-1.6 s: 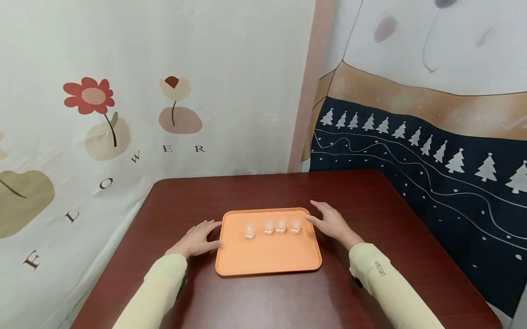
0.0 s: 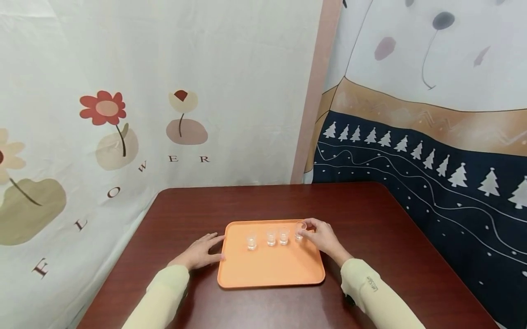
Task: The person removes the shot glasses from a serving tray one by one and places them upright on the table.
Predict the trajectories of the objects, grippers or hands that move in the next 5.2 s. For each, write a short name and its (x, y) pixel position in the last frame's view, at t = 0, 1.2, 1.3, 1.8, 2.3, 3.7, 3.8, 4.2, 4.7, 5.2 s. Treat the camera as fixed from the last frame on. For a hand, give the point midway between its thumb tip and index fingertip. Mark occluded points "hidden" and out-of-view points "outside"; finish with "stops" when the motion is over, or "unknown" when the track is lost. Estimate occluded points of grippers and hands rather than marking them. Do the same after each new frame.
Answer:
clear shot glass: (301, 231) (332, 213) stops
clear shot glass: (284, 238) (284, 238) (284, 238) (284, 238) (284, 238) (284, 238) (284, 238) (284, 236) (292, 231) (309, 221)
right hand: (292, 228) (326, 211) (325, 212) (327, 213) (330, 204) (278, 232) (277, 233) (276, 235) (284, 228) (302, 218)

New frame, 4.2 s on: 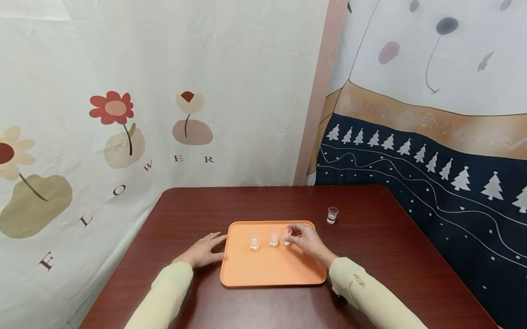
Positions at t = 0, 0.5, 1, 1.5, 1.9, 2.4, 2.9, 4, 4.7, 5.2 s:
clear shot glass: (287, 237) (295, 232) (311, 221) (334, 221) (335, 223) stops
clear shot glass: (273, 239) (273, 239) (273, 239) (273, 239) (273, 239) (273, 239) (273, 239) (273, 239) (274, 239) (288, 227)
right hand: (279, 236) (286, 228) (305, 219) (328, 219) (331, 220) (329, 224) (334, 217) (273, 229) (266, 238) (281, 229)

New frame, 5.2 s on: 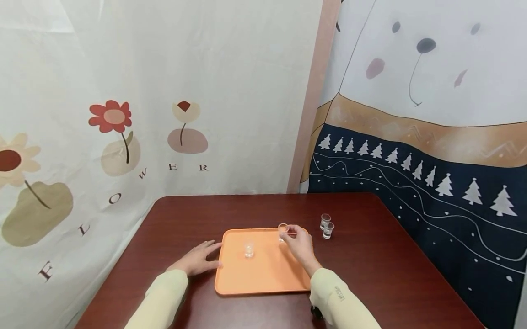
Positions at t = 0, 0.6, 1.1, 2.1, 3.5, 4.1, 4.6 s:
clear shot glass: (282, 232) (321, 229) (332, 236) stops
right hand: (275, 234) (314, 228) (327, 235) (329, 234) (289, 223) (259, 236) (244, 245)

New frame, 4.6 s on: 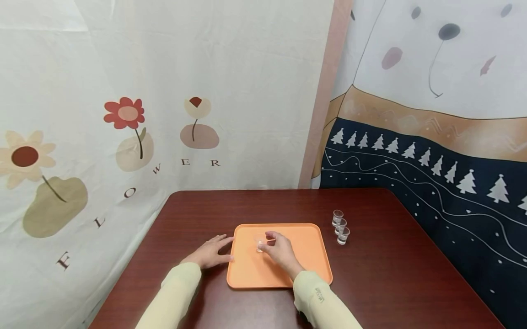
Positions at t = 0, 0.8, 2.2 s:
clear shot glass: (260, 245) (270, 237) (333, 235)
right hand: (254, 240) (261, 235) (327, 234)

